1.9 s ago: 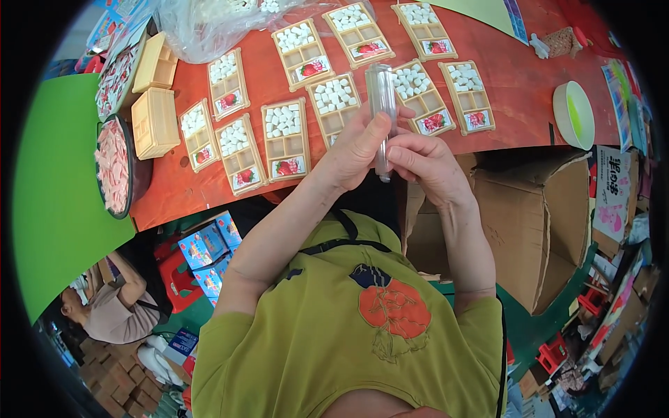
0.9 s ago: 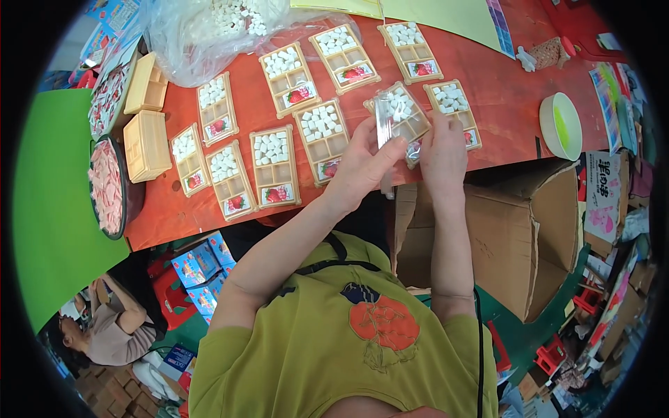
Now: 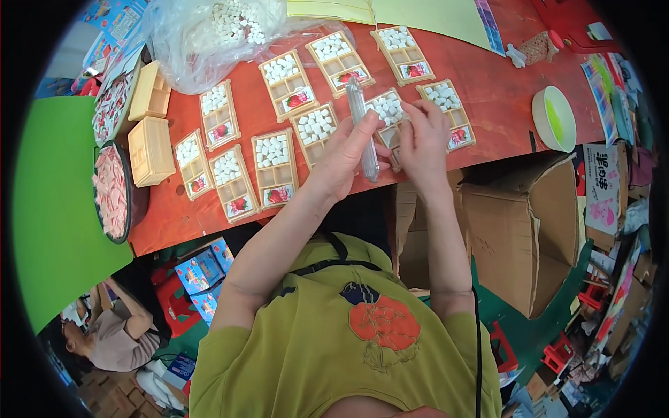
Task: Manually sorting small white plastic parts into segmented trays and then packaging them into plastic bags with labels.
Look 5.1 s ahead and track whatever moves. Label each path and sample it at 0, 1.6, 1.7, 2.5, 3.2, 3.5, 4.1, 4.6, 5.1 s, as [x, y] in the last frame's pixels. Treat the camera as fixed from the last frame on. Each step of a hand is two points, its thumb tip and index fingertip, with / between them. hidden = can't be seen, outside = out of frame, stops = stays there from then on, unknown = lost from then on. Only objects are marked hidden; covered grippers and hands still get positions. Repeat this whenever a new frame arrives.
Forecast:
stack of clear plastic lids: [363, 130] [425, 132] [424, 133] [422, 132] [422, 136] [392, 138] [369, 118] [362, 117] [365, 99]
beige tray with white pieces: [448, 114] [448, 114] [448, 114] [441, 120] [436, 115] [434, 110] [461, 117] stops
clear plastic lid: hidden [451, 113] [450, 113] [441, 120] [435, 115] [434, 110] [461, 117] stops
left hand: [373, 112]/[378, 120] [444, 119]/[436, 120] [443, 118]/[436, 120] [445, 125]/[424, 115] [442, 125]/[432, 123] [409, 121]/[405, 121] [368, 95]/[395, 113] [359, 102]/[381, 110] [381, 82]/[377, 79]
right hand: [400, 125]/[400, 109] [482, 118]/[475, 116] [480, 118]/[473, 115] [465, 123]/[466, 113] [434, 114]/[448, 96] [421, 110]/[437, 88] [421, 121]/[421, 99] [373, 138]/[363, 138] [414, 93]/[406, 96]

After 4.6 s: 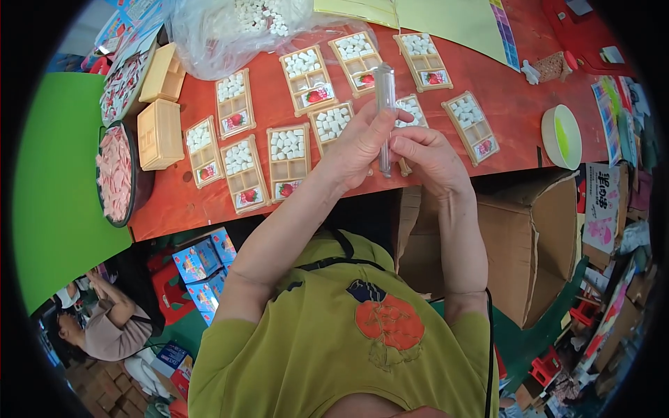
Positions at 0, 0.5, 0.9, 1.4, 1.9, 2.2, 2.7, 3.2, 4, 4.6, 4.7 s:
stack of clear plastic lids: [385, 119] [388, 101] [403, 61] [408, 68] [379, 73] [353, 81] [320, 97] [308, 87] [348, 73] [291, 92] [278, 95]
clear plastic lid: hidden [416, 79] [427, 60] stops
clear plastic lid: hidden hidden hidden hidden hidden hidden hidden [347, 67] [361, 58] [353, 61] [339, 63]
left hand: [386, 104]/[402, 114] [407, 87]/[400, 83] [414, 42]/[410, 57] [419, 44]/[422, 69] [380, 50]/[393, 69] [348, 52]/[374, 71] [311, 82]/[347, 93] [309, 67]/[331, 77] [349, 49]/[362, 67] [266, 73]/[316, 73] [253, 76]/[304, 74]
right hand: [394, 140]/[383, 140] [436, 101]/[427, 103] [449, 58]/[447, 56] [433, 66]/[443, 55] [404, 54]/[419, 36] [416, 48]/[420, 32] [331, 117]/[326, 116] [379, 74]/[372, 72] [372, 61]/[378, 44] [346, 54]/[349, 44] [324, 57]/[327, 55]

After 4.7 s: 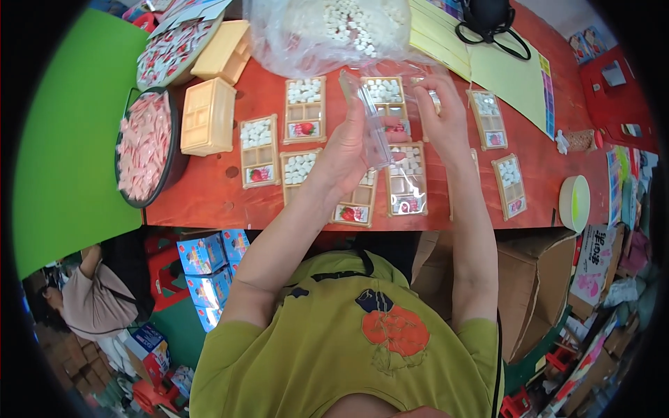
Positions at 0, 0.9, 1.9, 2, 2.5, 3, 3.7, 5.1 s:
stack of clear plastic lids: [365, 120] [328, 136] [357, 114] [359, 120] [347, 140] [355, 131] [350, 145] [384, 116]
clear plastic lid: hidden hidden hidden hidden hidden hidden [366, 128] [386, 104]
left hand: [350, 94]/[389, 105] [318, 123]/[359, 131] [372, 105]/[370, 98] [364, 107]/[376, 105] [330, 121]/[390, 132] [372, 123]/[377, 112] [333, 124]/[393, 131] [400, 113]/[383, 103]
right hand: [412, 95]/[415, 93] [336, 158]/[330, 165] [388, 127]/[387, 119] [373, 135]/[371, 130] [353, 155]/[347, 156] [366, 141]/[358, 142] [354, 163]/[349, 161] [404, 106]/[409, 94]

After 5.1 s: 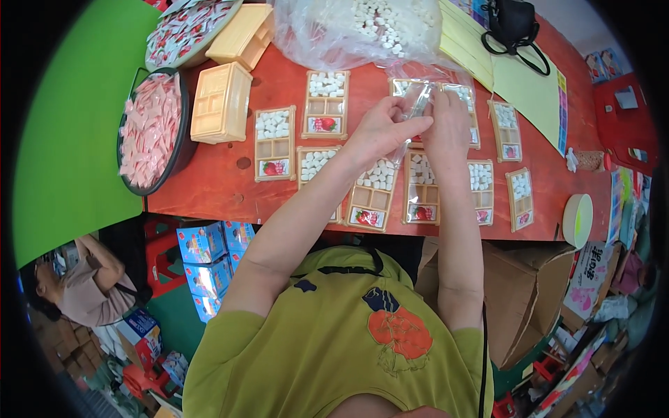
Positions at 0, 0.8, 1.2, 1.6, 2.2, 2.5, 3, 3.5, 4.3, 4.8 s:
stack of clear plastic lids: [411, 120] [262, 176] [256, 190] [271, 196] [216, 173] [207, 173] [209, 179] stops
small black handbag: [512, 23] [512, 23] [512, 23] [512, 23] [512, 23] [512, 23] [512, 23] [512, 23] [520, 17] [523, 12]
left hand: [427, 119]/[407, 105] [259, 157]/[277, 148] [242, 167]/[274, 153] [254, 169]/[292, 156] [210, 171]/[192, 163] [228, 174]/[220, 168] [358, 144]/[364, 137] [444, 67]/[439, 55] [449, 46]/[438, 24] [448, 42]/[439, 38]
right hand: [427, 110]/[434, 100] [405, 101]/[401, 87] [338, 112]/[328, 94] [287, 226]/[282, 199] [317, 250]/[308, 238] [377, 235]/[372, 224] [540, 137]/[541, 133] [542, 132]/[554, 129] [495, 20]/[516, 14] [502, 22]/[536, 23]

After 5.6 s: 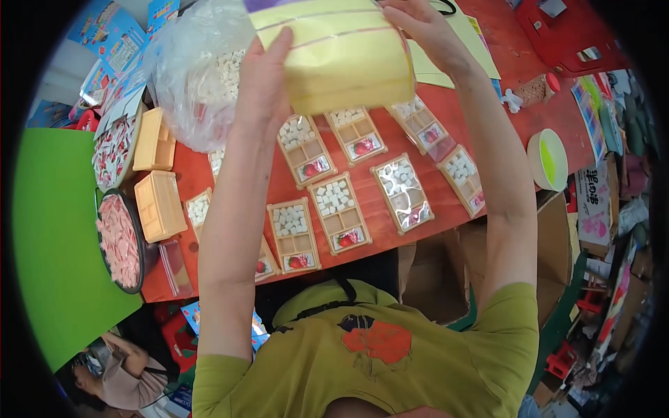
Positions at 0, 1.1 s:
yellow labeled plastic bags: [334, 42] [278, 183]
left hand: [285, 29]/[290, 24] [241, 214]/[230, 185]
right hand: [391, 13]/outside [385, 112]/[387, 97]

